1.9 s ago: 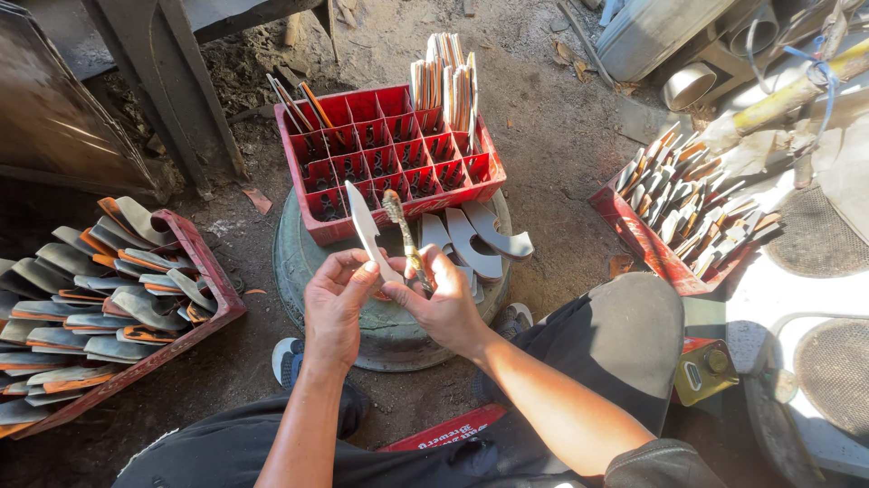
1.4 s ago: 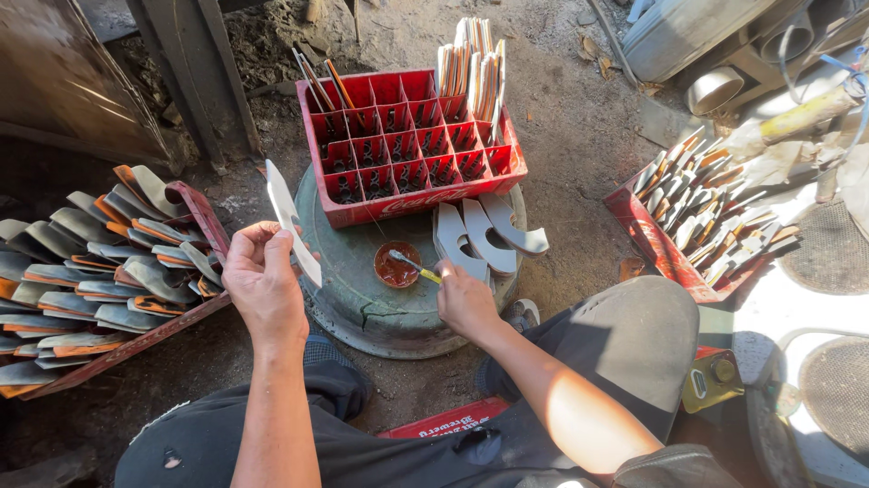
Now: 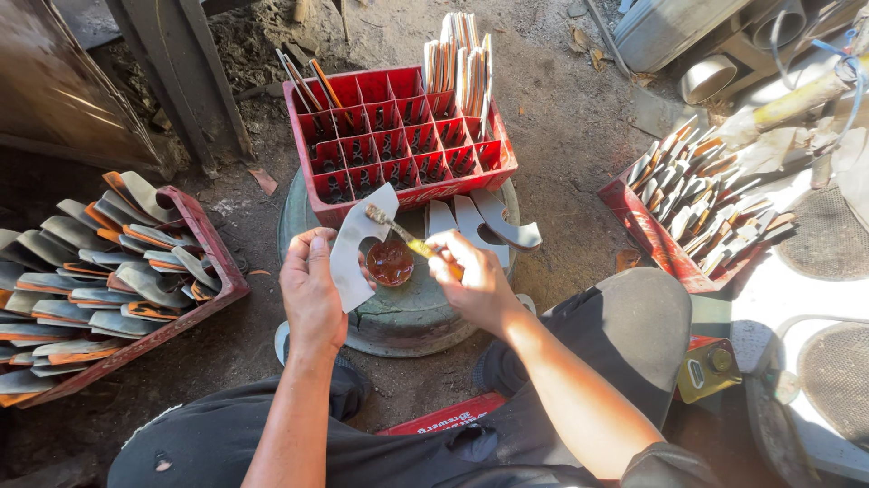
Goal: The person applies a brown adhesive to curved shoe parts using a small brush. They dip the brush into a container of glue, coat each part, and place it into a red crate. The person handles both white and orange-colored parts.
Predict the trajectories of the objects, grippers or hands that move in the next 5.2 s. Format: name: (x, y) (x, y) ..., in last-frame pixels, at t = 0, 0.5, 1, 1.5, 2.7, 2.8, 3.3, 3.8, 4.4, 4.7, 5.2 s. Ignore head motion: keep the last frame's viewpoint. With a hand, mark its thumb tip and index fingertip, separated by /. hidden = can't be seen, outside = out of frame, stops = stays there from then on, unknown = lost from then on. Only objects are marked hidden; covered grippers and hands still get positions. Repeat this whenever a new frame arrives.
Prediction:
small yellow-handled glue brush: (414, 243) (401, 252) (445, 217) (423, 280) (442, 323) (425, 349) (424, 221) (415, 222) (447, 242) (436, 242) (440, 273)
white curved shoe part: (350, 245) (356, 240) (351, 236) (328, 226) (316, 233) (316, 234) (338, 238) (350, 240) (347, 237) (353, 239) (346, 234)
left hand: (318, 236)/(331, 232) (327, 241)/(332, 234) (315, 240)/(321, 232) (290, 236)/(295, 227) (280, 231)/(292, 228) (279, 232)/(291, 231) (307, 238)/(311, 233) (320, 242)/(318, 235) (313, 238)/(317, 229) (322, 240)/(323, 230) (312, 238)/(314, 230)
right hand: (436, 261)/(433, 246) (424, 259)/(420, 247) (461, 235)/(458, 225) (447, 286)/(443, 276) (455, 326)/(454, 318) (442, 348)/(436, 345) (440, 239)/(435, 226) (431, 239)/(428, 229) (472, 252)/(466, 243) (459, 249)/(452, 237) (459, 283)/(451, 272)

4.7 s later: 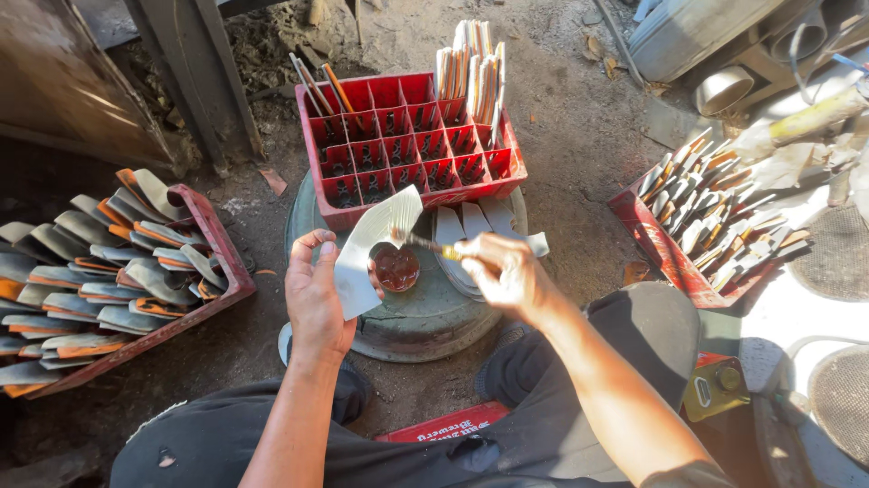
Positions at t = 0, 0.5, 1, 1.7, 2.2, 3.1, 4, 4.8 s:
small yellow-handled glue brush: (443, 249) (445, 281) (467, 225) (425, 254) (459, 235) (421, 264) (490, 203) (539, 216)
white curved shoe part: (360, 244) (352, 238) (373, 248) (374, 246) (375, 239) (379, 249) (378, 241) (448, 244)
left hand: (328, 244)/(330, 235) (319, 242)/(321, 234) (341, 248)/(339, 236) (344, 246)/(342, 238) (340, 240)/(345, 234) (346, 244)/(347, 239) (331, 236)/(352, 233) (401, 291)/(357, 216)
right hand: (465, 257)/(459, 246) (464, 292)/(457, 281) (485, 239)/(484, 233) (445, 271)/(442, 261) (476, 255)/(474, 244) (440, 280)/(437, 274) (505, 219)/(505, 213) (518, 243)/(526, 256)

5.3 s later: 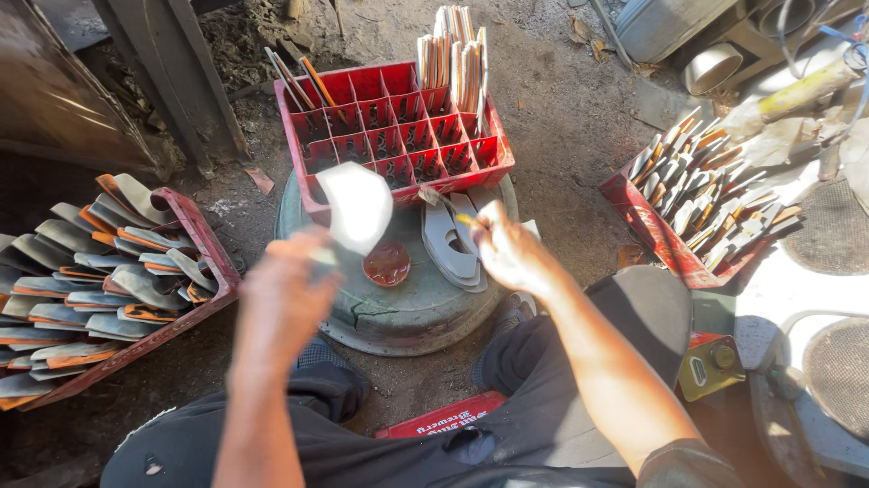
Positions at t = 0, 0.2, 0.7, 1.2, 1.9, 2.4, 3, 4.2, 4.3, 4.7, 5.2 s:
small yellow-handled glue brush: (460, 216) (433, 261) (417, 270) (436, 304) (451, 253) (451, 259) (470, 263) (490, 218) (474, 247) (457, 275) (500, 232)
white curved shoe part: (356, 217) (0, 284) (366, 215) (369, 222) (394, 249) (410, 247) (411, 249) (433, 258) (428, 261) (425, 257) (441, 269)
left hand: (334, 278)/(322, 241) (43, 248)/(6, 256) (360, 271)/(344, 226) (356, 278)/(343, 232) (361, 300)/(366, 255) (369, 300)/(377, 254) (381, 300)/(382, 255) (388, 311)/(400, 265) (384, 310)/(395, 264) (386, 310)/(396, 261) (387, 312)/(404, 271)
right hand: (471, 230)/(482, 225) (451, 276)/(456, 262) (431, 281)/(434, 270) (452, 318)/(454, 307) (478, 261)/(471, 251) (478, 263)/(464, 257) (486, 278)/(479, 266) (513, 239)/(501, 229) (503, 262)/(493, 248) (484, 284)/(480, 268) (525, 256)/(517, 250)

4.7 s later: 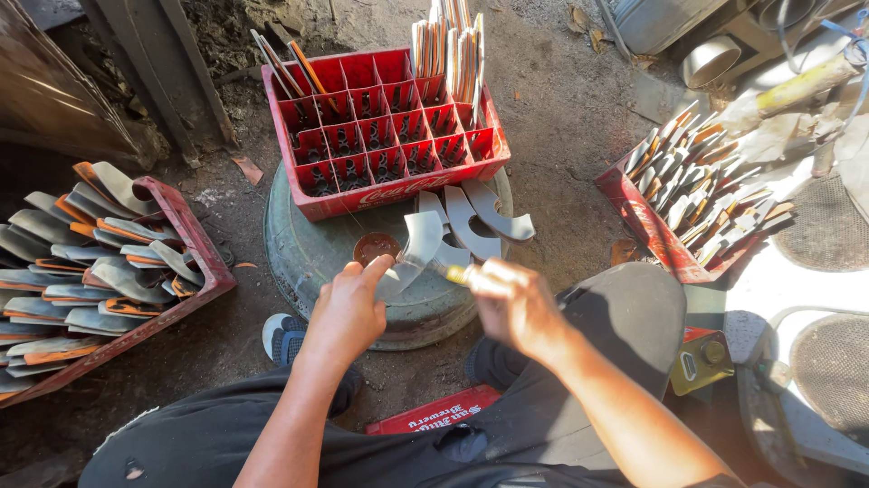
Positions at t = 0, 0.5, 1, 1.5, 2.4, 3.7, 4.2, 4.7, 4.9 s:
small yellow-handled glue brush: (451, 271) (495, 227) (483, 245) (508, 191) (424, 212) (441, 247) (473, 219) (463, 196) (448, 193)
white curved shoe part: (418, 252) (434, 264) (422, 260) (442, 276) (384, 226) (306, 70) stops
white curved shoe part: (447, 249) (447, 249) (447, 249) (447, 249) (447, 249) (447, 249) (440, 246) (416, 283) (375, 247)
left hand: (378, 305)/(388, 256) (379, 308)/(397, 266) (374, 304)/(390, 262) (376, 304)/(405, 268) (307, 294)/(245, 224) (359, 308)/(334, 255) (376, 260)/(366, 240) (377, 268)/(415, 279) (334, 250)/(379, 247)
right hand: (478, 280)/(474, 264) (520, 252)/(512, 245) (509, 261)/(504, 255) (526, 209)/(524, 192) (420, 262)/(431, 245) (441, 272)/(451, 247) (469, 261)/(474, 249) (481, 209)/(453, 227) (455, 207)/(446, 220)

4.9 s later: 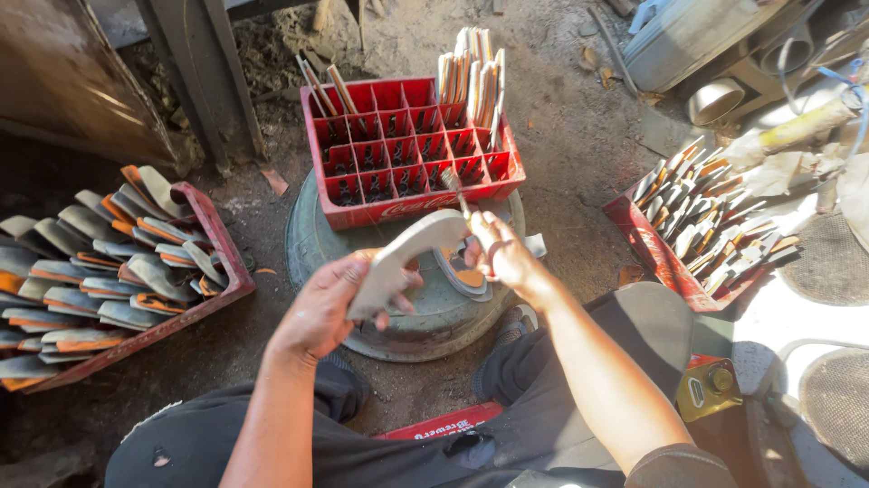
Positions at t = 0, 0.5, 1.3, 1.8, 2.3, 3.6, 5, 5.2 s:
small yellow-handled glue brush: (464, 210) (416, 270) (426, 346) (428, 218) (417, 225) (443, 230) (434, 217) (398, 250)
white curved shoe part: (399, 252) (313, 224) (333, 227) (357, 229) (364, 228) (341, 218) (360, 224) (357, 230)
left hand: (360, 254)/(400, 255) (267, 228)/(327, 232) (301, 230)/(344, 241) (324, 236)/(356, 245) (330, 239)/(365, 246) (298, 237)/(342, 240) (324, 239)/(363, 245) (319, 238)/(354, 246)
right hand: (471, 223)/(461, 235) (435, 284)/(428, 270) (451, 344)/(442, 340) (436, 243)/(434, 235) (433, 244)/(432, 240) (463, 251)/(462, 247) (447, 238)/(446, 230) (419, 268)/(416, 260)

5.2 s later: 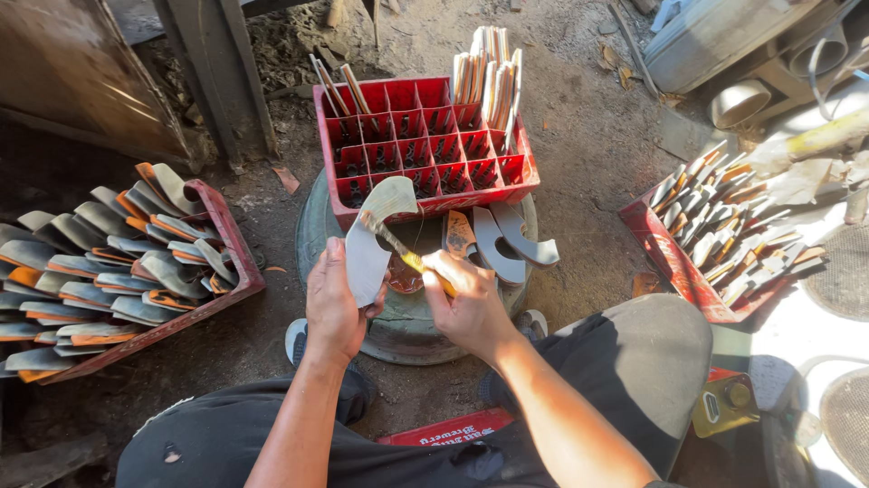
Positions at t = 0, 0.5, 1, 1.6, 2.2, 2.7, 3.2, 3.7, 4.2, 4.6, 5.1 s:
small yellow-handled glue brush: (407, 255) (413, 252) (453, 215) (405, 224) (404, 255) (491, 189) (464, 183) (423, 272) (451, 286) (461, 285) (505, 222)
white curved shoe part: (367, 233) (365, 236) (346, 221) (365, 221) (313, 197) (414, 221) (409, 265) (56, 262) (376, 234) (407, 256) (417, 257)
left hand: (328, 240)/(363, 249) (335, 242)/(367, 248) (319, 238)/(354, 241) (326, 234)/(368, 244) (304, 245)/(340, 214) (373, 278)/(297, 197) (372, 309)/(371, 259) (189, 272)/(127, 233) (353, 280)/(338, 239) (384, 302)/(376, 262) (391, 304)/(384, 261)
right hand: (428, 274)/(426, 265) (430, 260)/(426, 252) (462, 242)/(460, 237) (439, 238)/(438, 232) (384, 288)/(371, 281) (484, 229)/(484, 238) (471, 222)/(463, 222) (438, 289)/(439, 276) (464, 295)/(468, 289) (488, 292)/(481, 279) (520, 240)/(515, 232)

